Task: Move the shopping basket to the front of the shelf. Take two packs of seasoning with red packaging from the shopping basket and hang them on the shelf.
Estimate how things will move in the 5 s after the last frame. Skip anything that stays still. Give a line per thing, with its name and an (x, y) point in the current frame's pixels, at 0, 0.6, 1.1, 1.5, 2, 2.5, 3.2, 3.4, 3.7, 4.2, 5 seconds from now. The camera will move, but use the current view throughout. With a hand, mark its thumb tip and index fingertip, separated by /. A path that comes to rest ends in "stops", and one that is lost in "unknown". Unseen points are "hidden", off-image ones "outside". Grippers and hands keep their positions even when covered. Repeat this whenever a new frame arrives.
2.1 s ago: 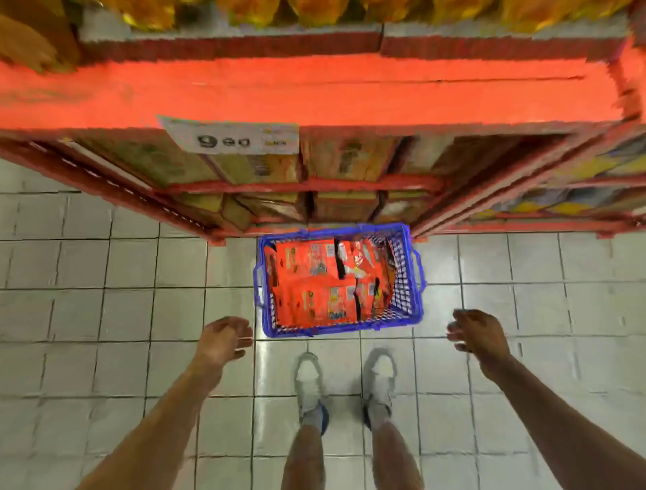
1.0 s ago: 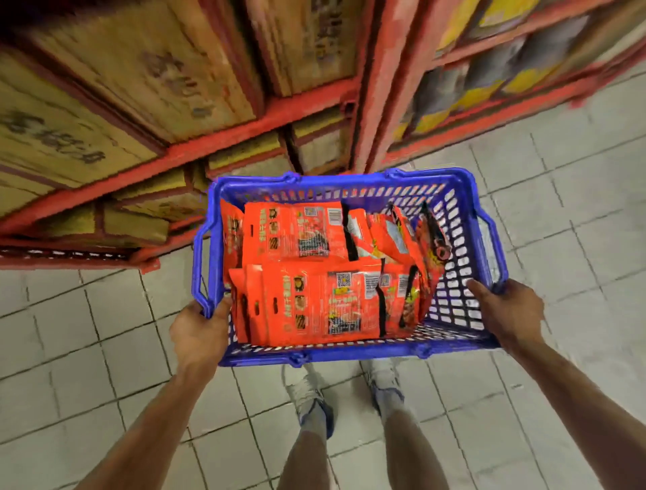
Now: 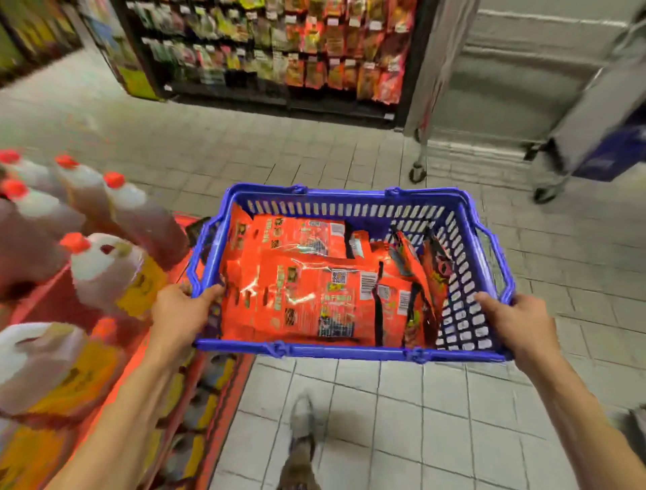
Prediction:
blue plastic shopping basket: (350, 275) (342, 107) (332, 39) (335, 10) (341, 45) (343, 88) stops
red seasoning pack: (319, 301) (319, 301) (319, 301) (319, 301) (319, 301) (319, 301) (319, 301) (332, 106) (327, 110) (327, 86) outside
red seasoning pack: hidden hidden hidden hidden hidden hidden hidden hidden (332, 111) (332, 92) outside
left hand: (221, 289)/(214, 302) (267, 122)/(260, 132) (278, 60)/(275, 66) (291, 32)/(288, 36) (311, 68)/(308, 69) (319, 104)/(315, 108) (326, 111)/(327, 111) (337, 106)/(337, 110) (324, 110)/(325, 112) (327, 84)/(329, 91) outside
right hand: (476, 295)/(485, 314) (413, 138)/(417, 146) (384, 66)/(386, 68) (377, 40)/(379, 44) (372, 73)/(373, 76) (368, 113)/(369, 116) (340, 114)/(341, 115) (337, 113)/(336, 114) (338, 109)/(340, 110) (334, 95)/(333, 93) outside

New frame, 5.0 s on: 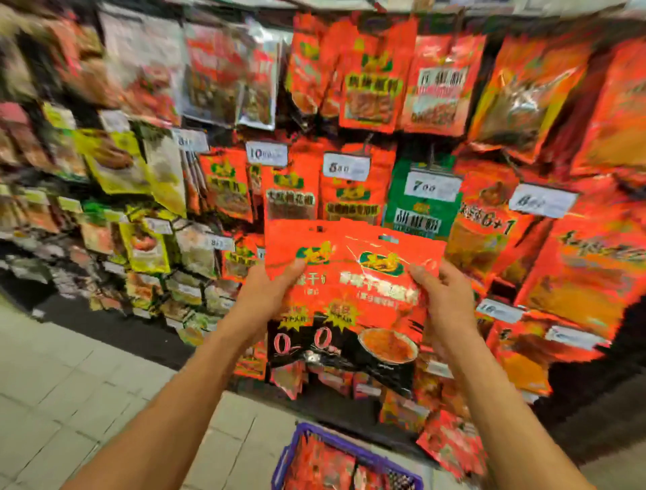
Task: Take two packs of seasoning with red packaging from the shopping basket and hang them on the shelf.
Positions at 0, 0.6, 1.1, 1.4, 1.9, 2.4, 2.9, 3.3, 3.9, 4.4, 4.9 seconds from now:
red seasoning pack: (298, 295) (216, 131) (220, 104) (227, 106) (263, 86) (256, 88) (297, 78) (305, 78) (291, 62) stops
red seasoning pack: (387, 303) (328, 135) (289, 84) (296, 89) hidden hidden hidden hidden hidden hidden hidden
left hand: (302, 263)/(305, 262) (204, 88)/(210, 90) (209, 52)/(221, 64) (217, 54)/(220, 58) (254, 27)/(254, 36) (248, 62)/(237, 56) (291, 89)/(284, 82) (296, 90)/(290, 93) (283, 173)/(286, 178) (307, 415)/(311, 417) outside
right hand: (407, 266)/(403, 266) (356, 61)/(351, 68) (291, 15)/(290, 38) (288, 14)/(298, 41) (316, 11)/(304, 41) (284, 72)/(294, 73) (317, 83)/(319, 86) (333, 89)/(331, 92) (394, 201)/(388, 205) (389, 445)/(383, 442) outside

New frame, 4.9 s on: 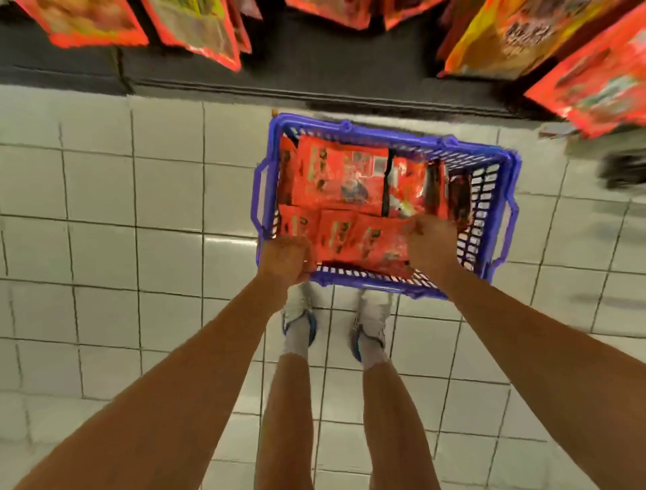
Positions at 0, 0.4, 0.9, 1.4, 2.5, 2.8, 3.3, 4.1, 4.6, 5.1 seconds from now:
red seasoning pack: (384, 245) (376, 245) (360, 244) (321, 236) (465, 148) hidden hidden hidden hidden hidden
red seasoning pack: (343, 176) (343, 176) (343, 176) (345, 176) outside hidden hidden hidden hidden hidden
left hand: (301, 249)/(309, 250) (347, 274)/(351, 269) (379, 249)/(368, 245) (313, 232)/(309, 222) (360, 211)/(389, 82) unknown
right hand: (412, 231)/(406, 234) (393, 243)/(394, 224) (378, 259)/(375, 256) (367, 178)/(385, 180) unknown

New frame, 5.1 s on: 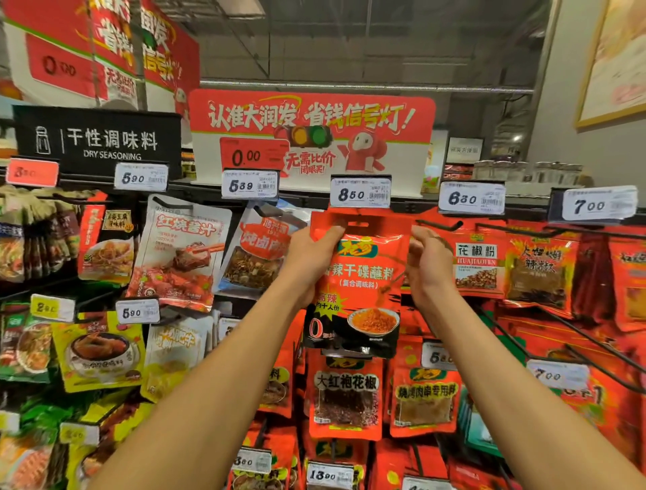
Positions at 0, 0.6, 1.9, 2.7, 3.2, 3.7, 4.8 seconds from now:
red seasoning pack: (355, 283) (356, 275) (385, 249) stops
left hand: (341, 228)/(341, 236) (341, 220)/(338, 234) (436, 431)/(445, 437) outside outside outside outside
right hand: (409, 229)/(404, 231) (364, 264)/(374, 252) (559, 452)/(568, 470) outside outside outside outside

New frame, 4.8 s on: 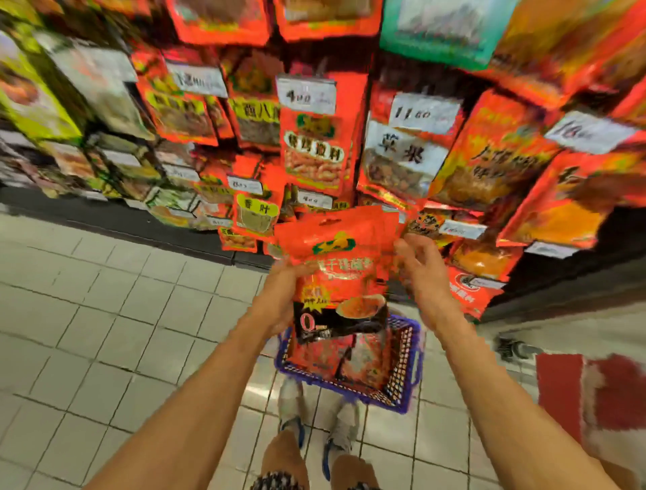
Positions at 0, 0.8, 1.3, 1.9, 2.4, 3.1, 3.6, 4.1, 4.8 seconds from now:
red seasoning pack: (333, 275) hidden outside hidden hidden hidden hidden outside outside
red seasoning pack: (389, 253) hidden hidden outside outside hidden hidden hidden hidden

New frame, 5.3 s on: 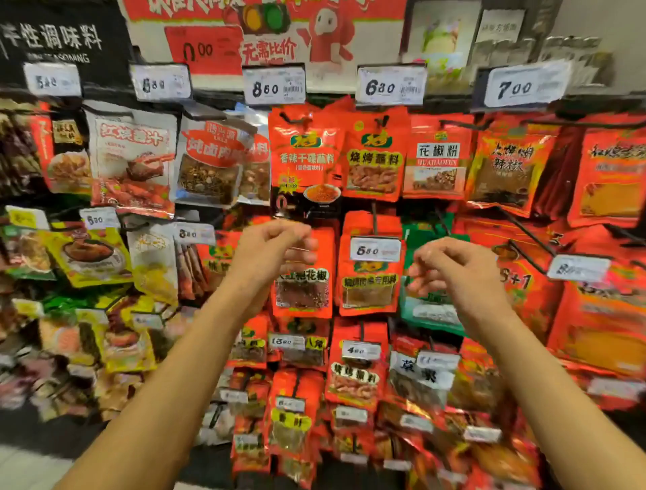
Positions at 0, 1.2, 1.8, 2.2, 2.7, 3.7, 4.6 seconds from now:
red seasoning pack: hidden outside outside outside (383, 481) (248, 216) (268, 199)
red seasoning pack: hidden outside outside outside (457, 468) (319, 186) (319, 132)
left hand: (306, 232)/(309, 236) outside outside outside (381, 472)/(366, 452) (229, 172)/(233, 174) (255, 159)/(257, 158)
right hand: (419, 255)/(415, 265) outside outside outside (458, 465)/(450, 456) (304, 130)/(303, 147) (321, 122)/(338, 132)

